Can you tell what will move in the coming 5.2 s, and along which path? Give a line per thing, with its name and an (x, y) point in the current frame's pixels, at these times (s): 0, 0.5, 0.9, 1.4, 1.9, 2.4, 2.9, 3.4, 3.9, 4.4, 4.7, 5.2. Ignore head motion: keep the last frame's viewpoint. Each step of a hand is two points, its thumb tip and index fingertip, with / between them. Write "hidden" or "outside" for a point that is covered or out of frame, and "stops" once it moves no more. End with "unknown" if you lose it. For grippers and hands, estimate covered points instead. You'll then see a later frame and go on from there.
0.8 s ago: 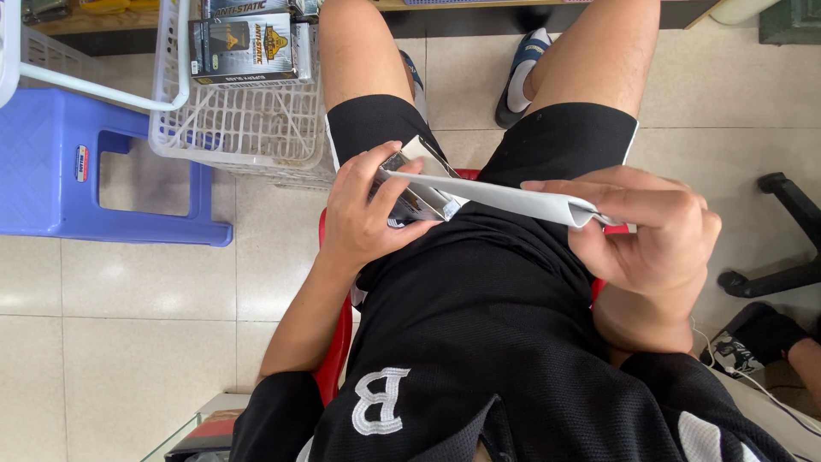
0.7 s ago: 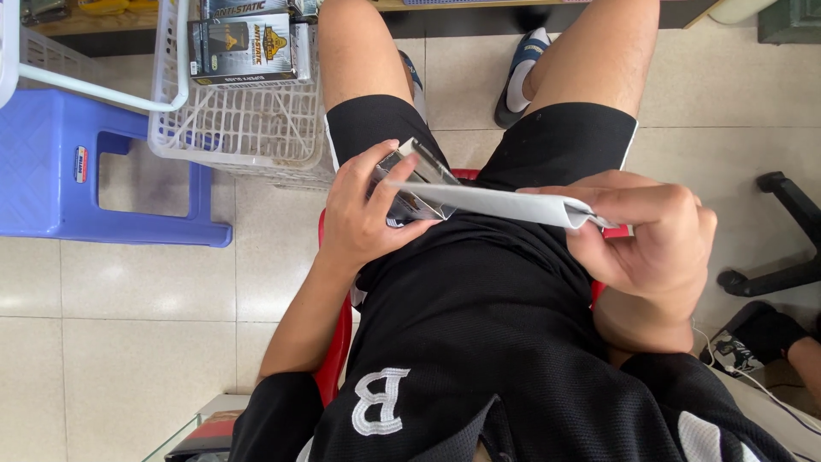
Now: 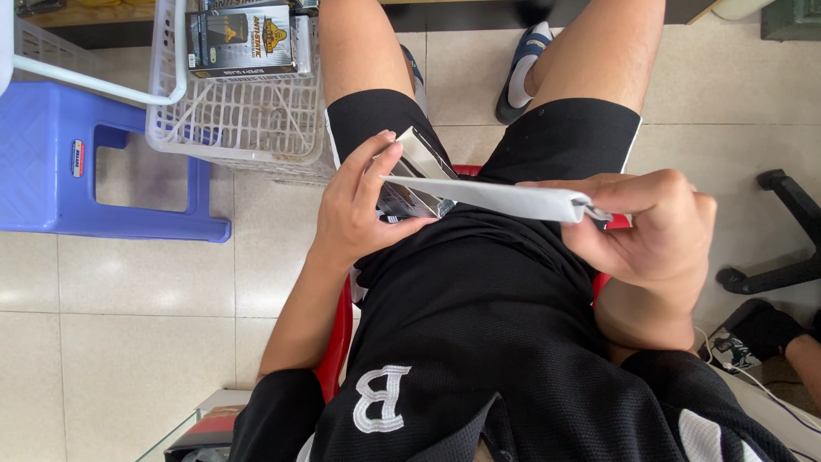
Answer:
anti-static screen protector box: (410, 181) (413, 196) (415, 196) (419, 187) (421, 182) (420, 178) (419, 176) (416, 178) (434, 208) (427, 63) outside outside
white screen protector sleeve: (490, 196) (498, 169) (471, 169) (433, 172) (439, 168) hidden hidden hidden hidden hidden hidden hidden
left hand: (437, 215)/(396, 145) (443, 220)/(410, 149) (445, 221)/(414, 148) (445, 215)/(400, 143) (446, 213)/(405, 140) (449, 214)/(421, 158) (451, 212)/(427, 164) (444, 207)/(406, 160) (427, 260)/(431, 138) (394, 88)/(395, 46) (401, 12)/outside outside
right hand: (566, 205)/(612, 198) (556, 170)/(604, 164) (509, 179)/(546, 151) (459, 228)/(448, 188) (463, 227)/(457, 198) (455, 186)/(450, 147) (443, 183)/(436, 144) (434, 201)/(416, 136) (447, 211)/(410, 141) (432, 77)/(435, 21) (449, 9)/(430, 23) outside

